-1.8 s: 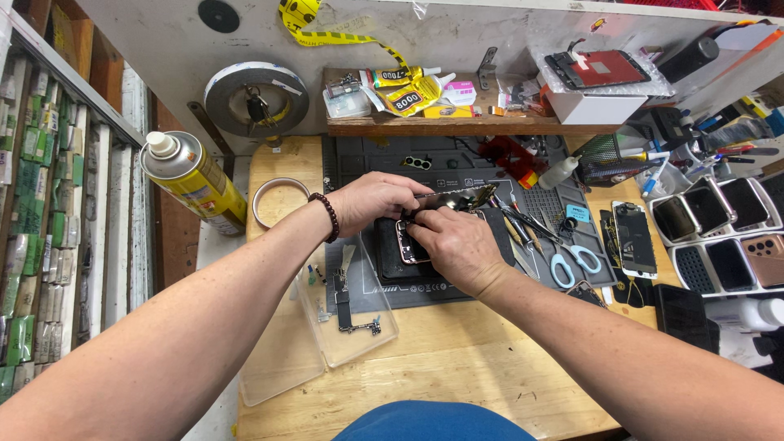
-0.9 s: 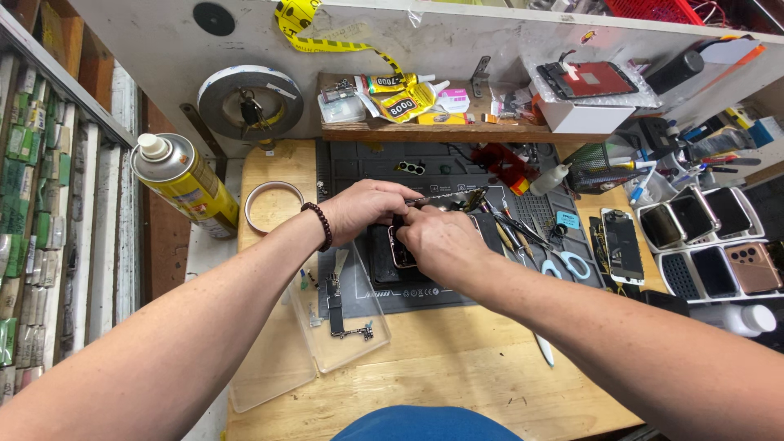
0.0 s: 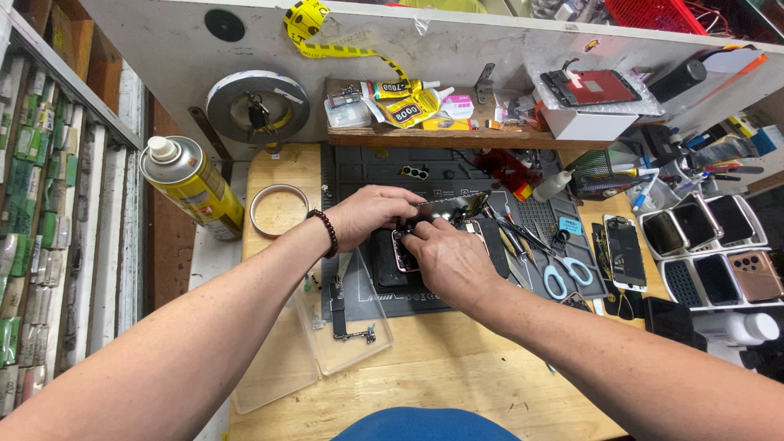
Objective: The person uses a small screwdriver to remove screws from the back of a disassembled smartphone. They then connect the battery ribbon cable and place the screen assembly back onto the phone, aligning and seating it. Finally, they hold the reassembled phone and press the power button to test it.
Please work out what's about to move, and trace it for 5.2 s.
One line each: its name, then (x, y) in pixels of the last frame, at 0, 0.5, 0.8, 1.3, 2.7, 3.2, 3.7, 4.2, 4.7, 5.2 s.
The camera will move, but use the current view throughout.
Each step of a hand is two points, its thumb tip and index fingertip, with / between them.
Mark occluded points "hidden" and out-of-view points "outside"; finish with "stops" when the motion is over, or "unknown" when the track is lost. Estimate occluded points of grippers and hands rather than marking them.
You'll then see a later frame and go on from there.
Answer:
right hand: (424, 254)/(413, 248) (423, 257)/(410, 242) (419, 260)/(411, 247) (462, 255)/(455, 237) (452, 246)/(449, 233) (454, 249)/(450, 237) (451, 242)/(451, 239) (457, 245)/(454, 234) (456, 251)/(451, 240) (456, 251)/(451, 242)

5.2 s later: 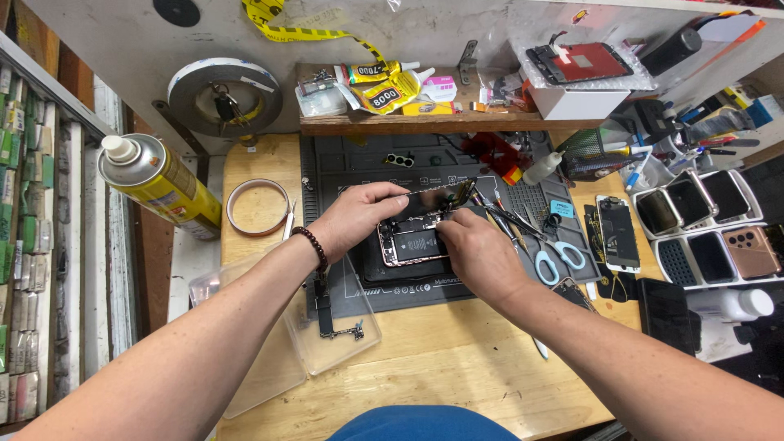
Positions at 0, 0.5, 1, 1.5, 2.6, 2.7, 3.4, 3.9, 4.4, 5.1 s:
smartphone with black screen: (419, 229) (418, 232) (421, 228) (427, 229) (409, 209) (419, 210) (419, 248) (406, 236) (409, 237) (413, 220)
left hand: (404, 204)/(413, 203) (403, 207)/(411, 205) (401, 201)/(411, 196) (389, 238)/(410, 220) (373, 198)/(429, 204) (387, 193)/(443, 201) (392, 199)/(455, 237) (370, 187)/(440, 239) (373, 190)/(448, 228) (389, 169)/(452, 214)
right hand: (446, 240)/(441, 230) (445, 242)/(439, 231) (457, 240)/(454, 225) (497, 218)/(498, 213) (397, 242)/(433, 212) (404, 245)/(443, 217) (454, 243)/(449, 218) (442, 227)/(427, 202) (441, 227)/(423, 199) (445, 212)/(428, 186)

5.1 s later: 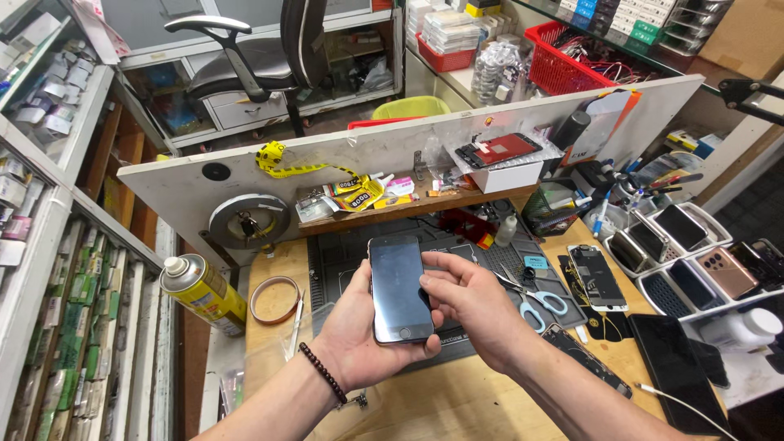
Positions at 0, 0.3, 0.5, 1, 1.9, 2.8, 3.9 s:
smartphone with black screen: (401, 289) (401, 288) (401, 289) (406, 282) (406, 282) (405, 284) (413, 272)
left hand: (375, 251)/(428, 278) (375, 252)/(424, 276) (373, 250)/(425, 277) (382, 246)/(431, 268) (379, 246)/(430, 271) (375, 248)/(428, 269) (385, 232)/(445, 257)
right hand: (425, 278)/(412, 261) (426, 280)/(415, 262) (425, 281)/(415, 262) (430, 277)/(423, 256) (432, 278)/(424, 258) (430, 279)/(424, 258) (434, 282)/(426, 245)

